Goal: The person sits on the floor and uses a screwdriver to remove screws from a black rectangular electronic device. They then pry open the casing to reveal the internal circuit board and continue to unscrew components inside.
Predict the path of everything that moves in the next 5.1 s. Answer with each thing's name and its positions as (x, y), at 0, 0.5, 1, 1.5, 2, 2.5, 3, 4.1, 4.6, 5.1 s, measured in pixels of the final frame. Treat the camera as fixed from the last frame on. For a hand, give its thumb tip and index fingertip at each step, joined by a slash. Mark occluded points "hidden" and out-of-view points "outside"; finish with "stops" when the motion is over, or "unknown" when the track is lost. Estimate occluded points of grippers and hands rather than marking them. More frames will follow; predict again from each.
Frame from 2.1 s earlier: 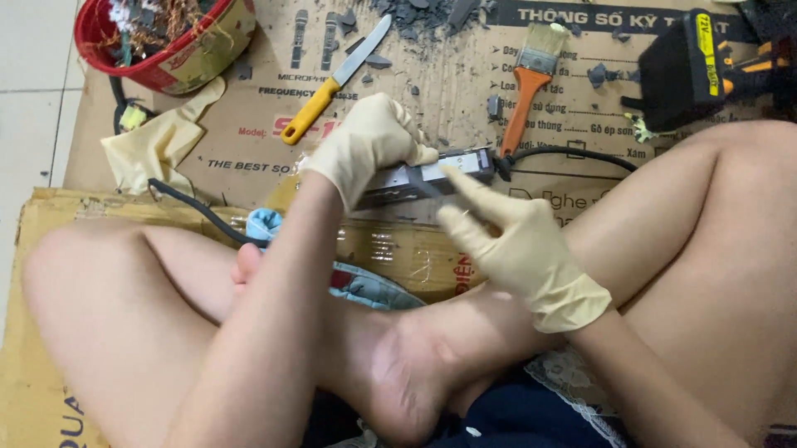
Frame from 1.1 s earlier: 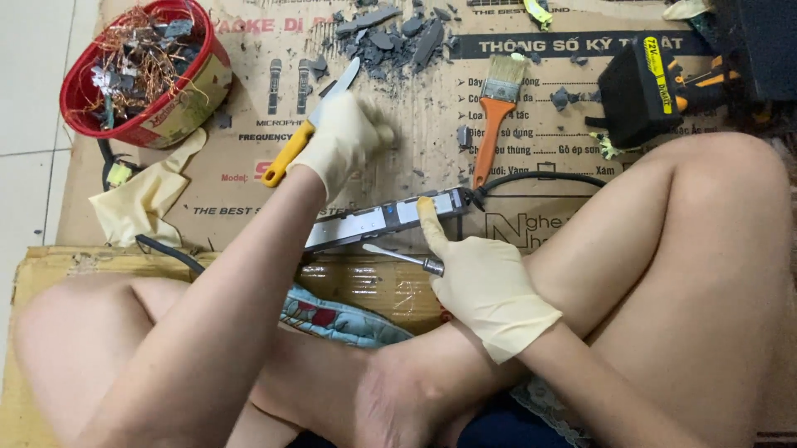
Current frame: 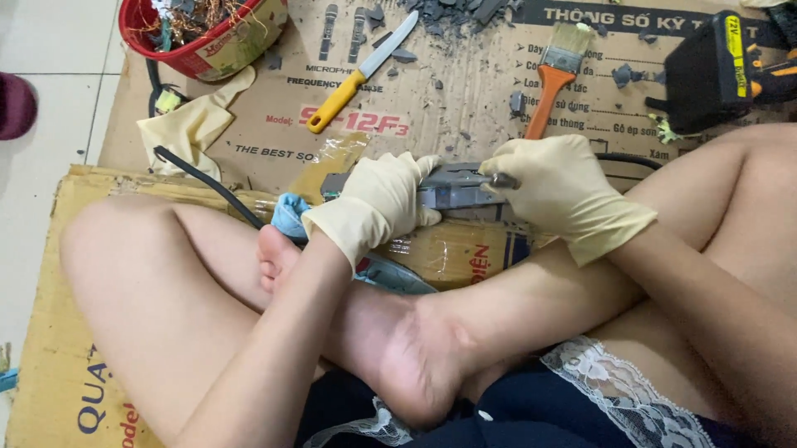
dark gray rectangular electronic device with cables: (418, 190) (418, 195) (413, 169) (424, 170) (420, 163) (437, 174) (419, 171) (441, 163) (452, 161) (444, 165)
wooden-handled flat screwdriver: (501, 182) (470, 213) (535, 190) (513, 188) (505, 178) (506, 164) (528, 190) (604, 151) (614, 152) (622, 158)
left hand: (434, 219)/(438, 155) (435, 221)/(434, 159) (434, 183)/(388, 179) (454, 169)/(419, 181) (455, 170)/(417, 185) (485, 182)/(444, 191) (462, 178)/(428, 182) (488, 157)/(459, 157) (512, 150)/(486, 130) (498, 175)/(477, 157)
right hand: (497, 184)/(491, 178) (503, 176)/(486, 171) (540, 207)/(522, 162) (508, 202)/(498, 177) (497, 192)/(494, 172) (498, 175)/(500, 170) (526, 211)/(520, 187) (598, 155)/(600, 132) (621, 161)/(628, 134) (614, 165)/(621, 133)

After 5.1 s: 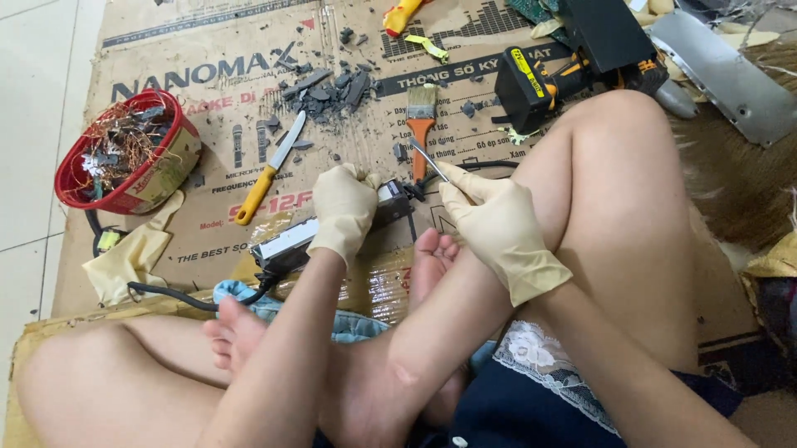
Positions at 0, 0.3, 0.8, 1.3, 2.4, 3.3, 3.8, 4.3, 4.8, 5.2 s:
wooden-handled flat screwdriver: (451, 184) (448, 183) (436, 188) (433, 195) (427, 195) (422, 195) stops
left hand: (400, 221)/(378, 212) (383, 204)/(364, 197) (368, 175)/(351, 166) (365, 171)/(348, 168) (358, 207)/(349, 199) (369, 192)/(363, 190) (381, 191)/(368, 191) (360, 174)/(341, 177) (377, 193)/(350, 197) (372, 190)/(357, 192)
right hand: (446, 192)/(443, 167) (438, 191)/(434, 165) (428, 202)/(425, 175) (427, 206)/(421, 180) (423, 205)/(418, 183) (417, 207)/(415, 184) (412, 205)/(413, 181) (409, 211)/(409, 187) stops

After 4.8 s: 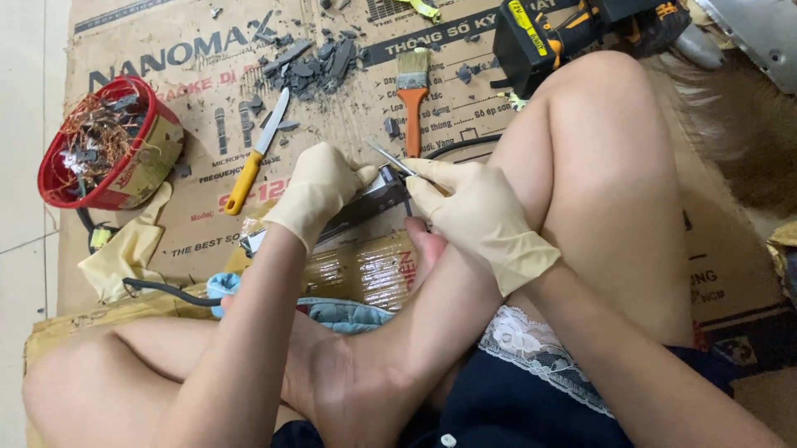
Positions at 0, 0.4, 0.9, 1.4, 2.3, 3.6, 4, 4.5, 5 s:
wooden-handled flat screwdriver: (420, 177) (418, 178) (420, 177) (418, 177) (421, 178) (412, 186) (406, 191) stops
left hand: (378, 173)/(350, 180) (373, 170)/(358, 174) (369, 162)/(366, 167) (372, 143)/(359, 157) (359, 153)/(332, 158) (374, 180)/(338, 177) (374, 172)/(337, 160) (376, 161)/(335, 140) (383, 170)/(336, 140)
right hand: (408, 189)/(406, 165) (409, 190)/(406, 169) (406, 190)/(409, 168) (407, 189)/(409, 167) (408, 188)/(407, 165) (398, 195)/(396, 170) (395, 200)/(393, 174) stops

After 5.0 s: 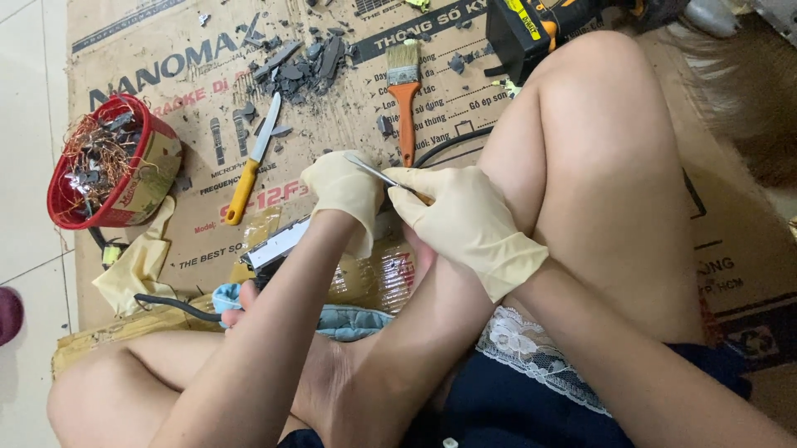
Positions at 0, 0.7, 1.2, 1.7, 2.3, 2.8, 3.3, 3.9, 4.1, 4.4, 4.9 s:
dark gray rectangular electronic device with cables: (323, 228) (321, 221) (329, 222) (318, 233) (309, 243) (305, 246) (304, 243) (301, 240) (318, 237) (329, 229) (337, 221)
wooden-handled flat screwdriver: (405, 188) (407, 180) (412, 178) (423, 152) (415, 210) (429, 220) (410, 219) (413, 216) (414, 220) (407, 212) hidden
jagged gray piece of potting compound: hidden hidden hidden hidden (360, 204) (360, 204) (360, 204) (379, 187) (385, 182) (393, 175) (399, 177)
left hand: (382, 161)/(332, 135) (378, 170)/(311, 133) (306, 120)/(226, 76) (364, 220)/(338, 220) (376, 245)/(345, 227) (378, 250)/(342, 225) (387, 243)/(345, 204) (398, 204)/(396, 183) (401, 187)/(392, 180) (394, 169)/(387, 168) (386, 156)/(383, 157)
right hand: (387, 198)/(388, 172) (393, 191)/(394, 168) (401, 190)/(400, 164) (424, 149)/(418, 131) (423, 218)/(413, 203) (423, 227)/(415, 215) (404, 243)/(406, 248) (397, 252)/(401, 254) (398, 246)/(404, 249) (398, 242)/(405, 244) (394, 241)/(403, 242)

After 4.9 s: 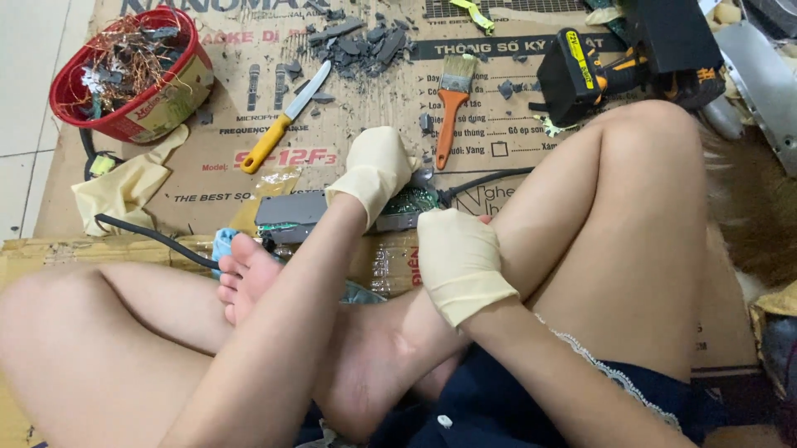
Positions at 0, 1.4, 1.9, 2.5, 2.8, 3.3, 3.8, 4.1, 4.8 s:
dark gray rectangular electronic device with cables: (347, 209) (345, 215) (325, 222) (334, 171) stops
wooden-handled flat screwdriver: hidden (436, 219) (422, 207) hidden hidden hidden (421, 223) stops
jagged gray piece of potting compound: (408, 184) (240, 160) (315, 169) (395, 179) (384, 206) (376, 198) (397, 197) (377, 205) (375, 200)
left hand: (404, 161)/(400, 161) (257, 218)/(262, 202) (317, 181)/(315, 174) (393, 212)/(386, 186) (378, 222)/(373, 213) (385, 220)/(373, 205) (401, 199)/(392, 192) (375, 216)/(369, 206) (380, 204)/(369, 201)
right hand: (413, 240)/(417, 244) (428, 227)/(436, 232) (416, 212)/(420, 204) (416, 206)/(414, 196) (386, 182)/(381, 171) (388, 190)/(386, 198) (431, 160)/(428, 175) (421, 105)/(416, 115) (375, 184)/(386, 211)

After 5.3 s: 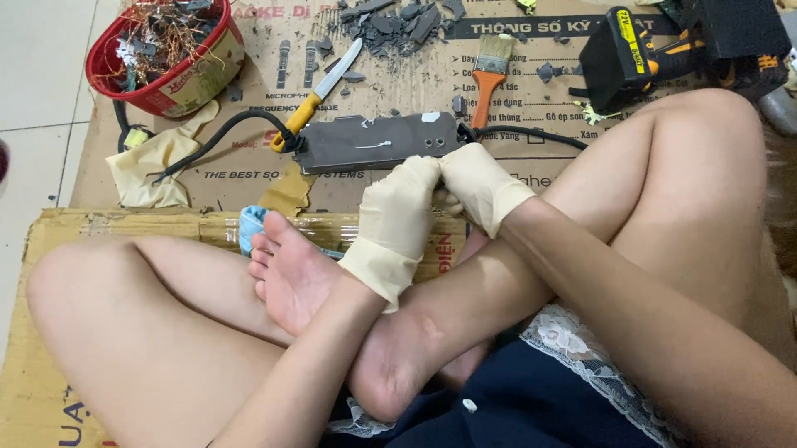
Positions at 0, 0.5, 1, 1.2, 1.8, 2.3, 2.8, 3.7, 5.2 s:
jagged gray piece of potting compound: (438, 173) (424, 163) (399, 175) (401, 180) (436, 168) (422, 162) hidden hidden hidden
left hand: (441, 181)/(437, 184) (417, 162)/(411, 154) (419, 174)/(401, 178) (416, 194)/(402, 191) (438, 182)/(437, 171) (412, 166)/(412, 171) outside outside (522, 177)/(510, 205)
right hand: (430, 159)/(426, 182) (427, 138)/(427, 148) (406, 168)/(411, 172) (407, 172)/(416, 175) (424, 161)/(434, 163) (437, 146)/(441, 155) (428, 101)/(468, 20) (404, 106)/(396, 110) (521, 1)/outside

